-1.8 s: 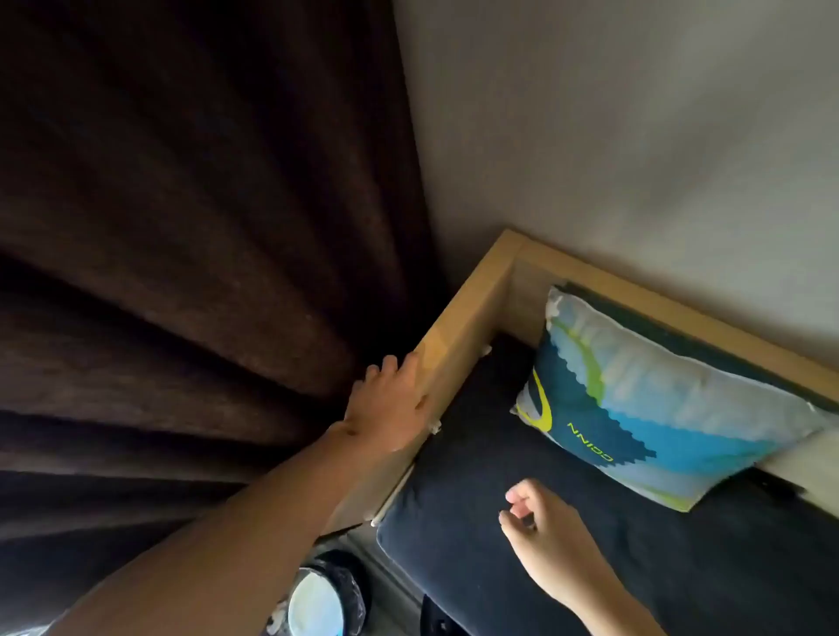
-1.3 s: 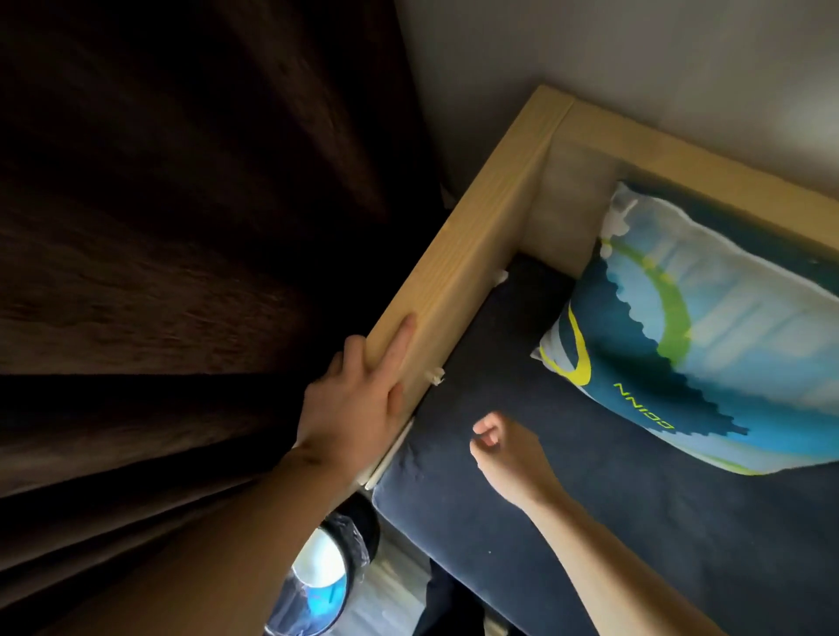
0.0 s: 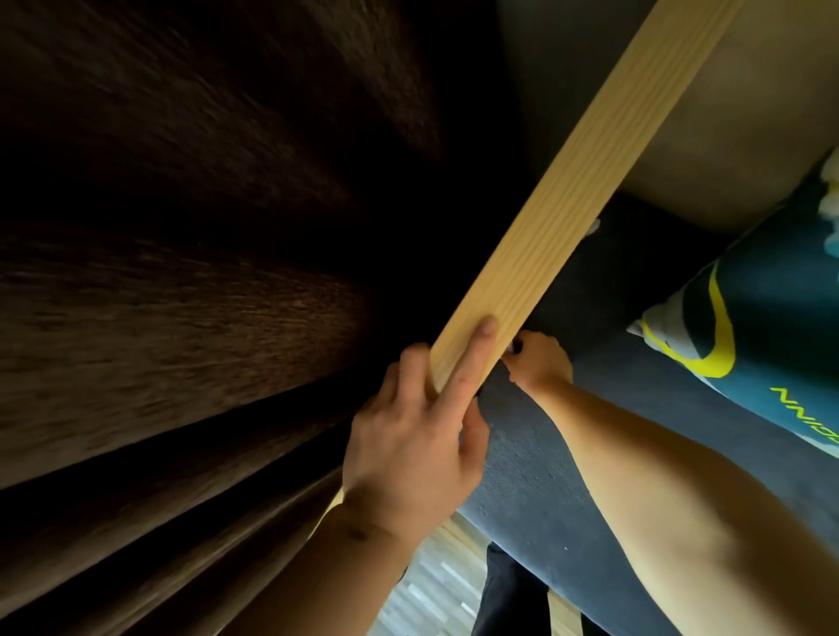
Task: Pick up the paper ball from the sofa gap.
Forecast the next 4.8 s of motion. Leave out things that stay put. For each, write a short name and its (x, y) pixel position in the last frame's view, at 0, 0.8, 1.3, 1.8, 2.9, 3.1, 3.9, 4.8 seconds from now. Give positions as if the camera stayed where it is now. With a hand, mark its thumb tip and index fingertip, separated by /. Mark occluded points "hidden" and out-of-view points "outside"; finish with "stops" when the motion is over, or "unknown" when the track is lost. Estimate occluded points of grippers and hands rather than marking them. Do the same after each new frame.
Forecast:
crumpled white paper ball: (521, 361) (564, 370) (672, 414) (655, 374) (567, 332) (569, 327) stops
crumpled white paper ball: (594, 227) (594, 227) (594, 227) (594, 227) (594, 227) (594, 227) (592, 231) (608, 267)
left hand: (468, 408)/(476, 319) (468, 407)/(477, 313) (633, 438)/(632, 390) (583, 337)/(633, 337) (583, 331)/(582, 308) (582, 338)/(589, 310) (581, 335)/(585, 308) (568, 321)/(582, 312)
right hand: (505, 347)/(509, 357) (554, 372)/(559, 366) (661, 416)/(668, 413) (643, 379)/(660, 374) (587, 261)/(595, 225) (586, 254)/(591, 218) (586, 245)/(581, 236) (610, 271)/(606, 272)

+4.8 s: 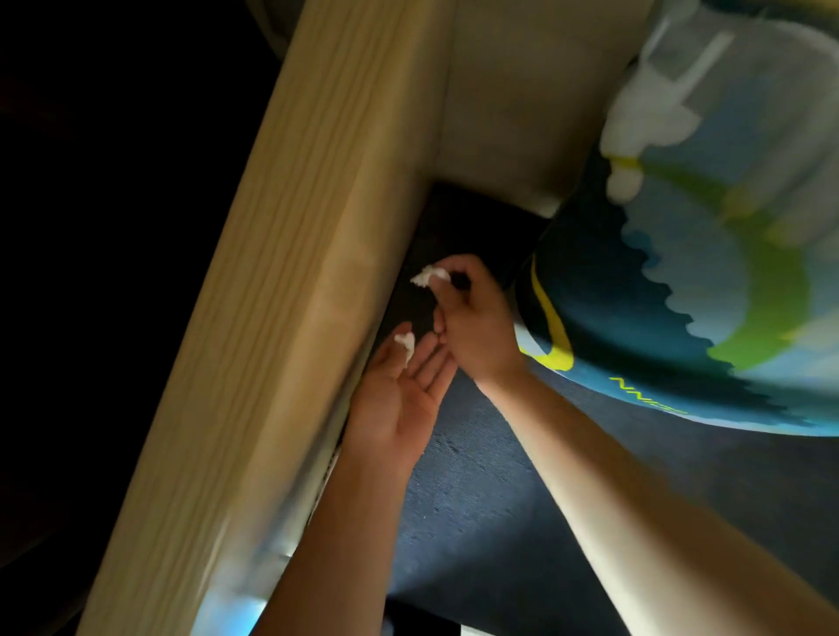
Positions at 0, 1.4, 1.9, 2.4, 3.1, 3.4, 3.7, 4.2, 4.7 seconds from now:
crumpled white paper ball: (405, 345) (837, 522) outside outside outside outside (807, 387) (800, 376) (798, 380)
crumpled white paper ball: (430, 275) outside outside outside outside outside outside outside outside
crumpled white paper ball: hidden hidden (748, 300) (748, 300) (748, 300) (748, 300) (748, 300) (799, 320) outside
left hand: (409, 342)/(422, 327) (823, 473)/outside outside outside outside outside (803, 377)/(837, 387) (796, 361)/(830, 375) (798, 369)/(829, 380)
right hand: (439, 276)/(435, 278) outside outside outside outside outside (731, 296)/(716, 306) (716, 288)/(699, 298) outside

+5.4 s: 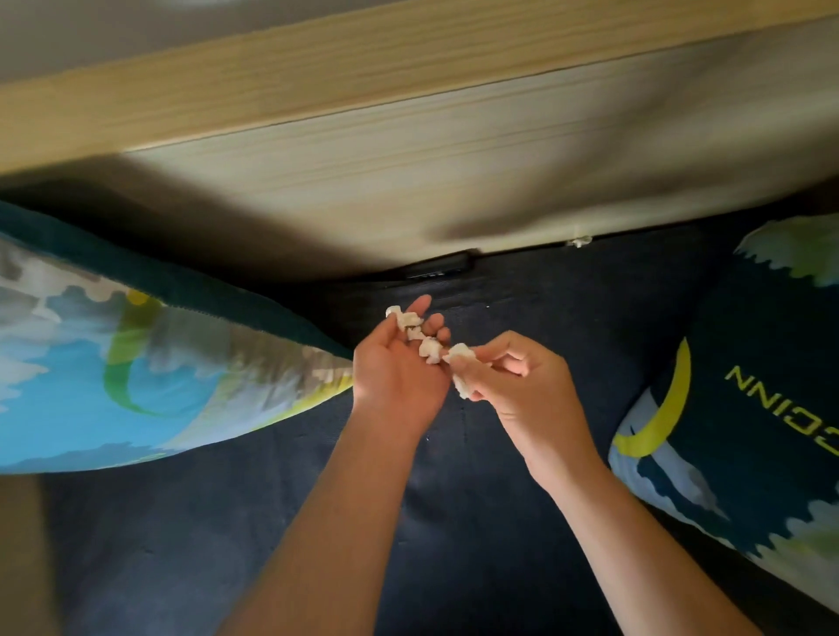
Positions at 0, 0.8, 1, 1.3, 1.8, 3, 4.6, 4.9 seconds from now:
crumpled white paper ball: (405, 320) (459, 300) (450, 290) (446, 280) (457, 269) hidden hidden hidden
crumpled white paper ball: (430, 349) (480, 329) hidden hidden hidden hidden hidden hidden
crumpled white paper ball: (461, 365) (479, 348) (475, 330) (471, 322) (478, 315) hidden hidden hidden
crumpled white paper ball: (579, 241) (579, 241) (579, 241) (579, 241) hidden (569, 600) hidden hidden
left hand: (405, 313)/(438, 302) (458, 298)/(493, 278) (455, 291)/(483, 269) (453, 284)/(479, 260) (463, 270)/(494, 249) (582, 537)/(614, 573) outside outside
right hand: (452, 360)/(466, 372) (472, 345)/(505, 364) (551, 273)/(559, 271) (568, 248)/(568, 253) (581, 251)/(576, 263) (565, 621)/(572, 585) outside outside

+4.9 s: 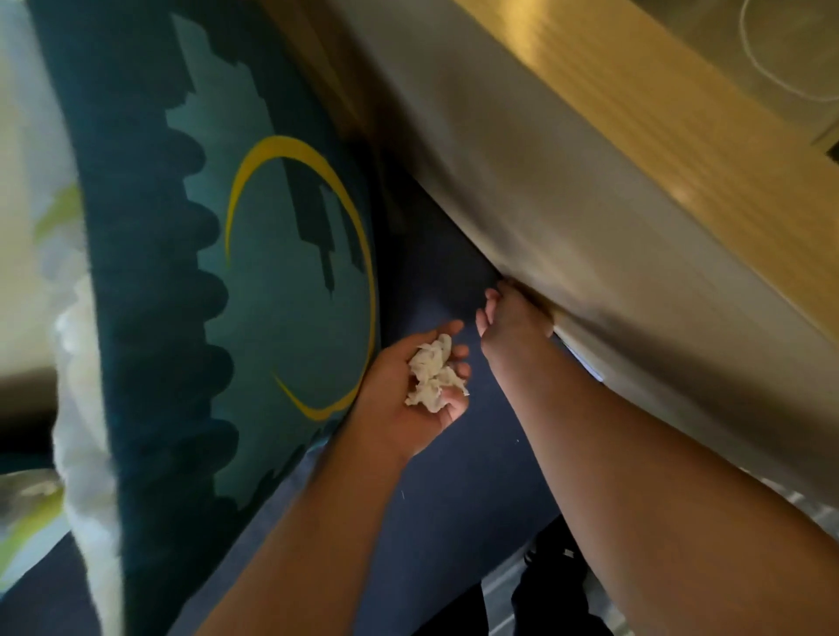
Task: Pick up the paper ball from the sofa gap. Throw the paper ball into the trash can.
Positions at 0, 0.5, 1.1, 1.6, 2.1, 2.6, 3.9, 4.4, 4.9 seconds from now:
crumpled white paper ball: hidden (516, 292) (697, 577) outside outside outside hidden hidden hidden
left hand: (451, 338)/(468, 327) (467, 352)/(483, 344) (588, 439)/(623, 449) outside outside outside outside outside outside
right hand: (496, 285)/(500, 283) (514, 299)/(516, 301) (665, 601)/(625, 567) outside unknown

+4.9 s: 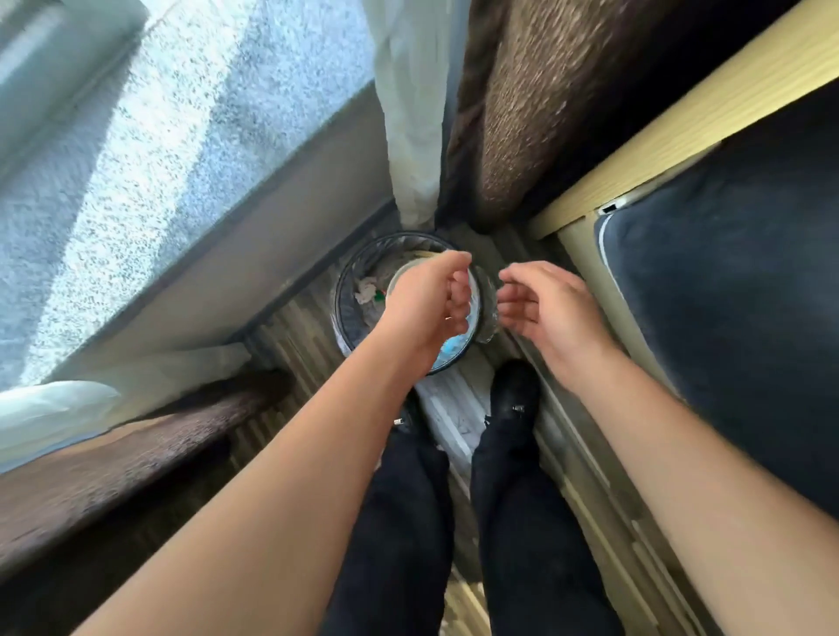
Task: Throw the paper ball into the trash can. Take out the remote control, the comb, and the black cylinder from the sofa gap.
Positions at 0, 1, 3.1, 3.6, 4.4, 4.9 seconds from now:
white remote control: (645, 187) (645, 187) hidden (672, 171) (761, 147) outside
left hand: (466, 265)/(455, 284) outside outside outside outside outside
right hand: (506, 271)/(498, 279) outside unknown

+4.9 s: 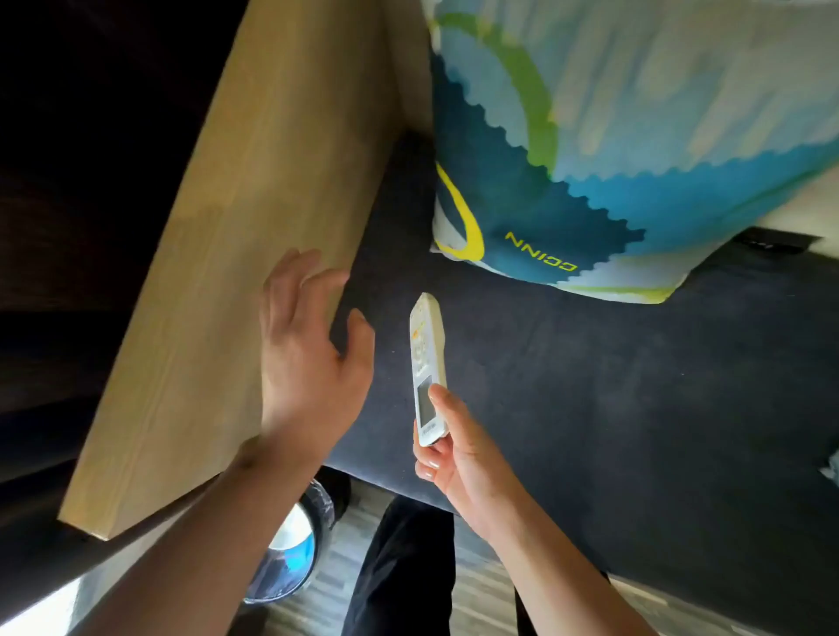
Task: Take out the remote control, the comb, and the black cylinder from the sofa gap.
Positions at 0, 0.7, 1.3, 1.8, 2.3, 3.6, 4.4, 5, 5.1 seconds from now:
white remote control: (427, 367) (784, 356) (788, 308) (772, 275) (788, 281) outside outside outside outside
black remote control: (776, 241) (776, 241) (776, 241) (776, 241) (788, 225) outside outside outside outside
left hand: (346, 316)/(341, 282) (747, 294)/(721, 332) (764, 254)/(755, 285) (748, 226)/(746, 256) (763, 228)/(757, 260) outside outside outside outside
right hand: (421, 388)/(432, 420) (754, 385)/(783, 438) (831, 278)/(807, 286) (780, 234)/(784, 246) (798, 220)/(797, 229) outside outside outside outside

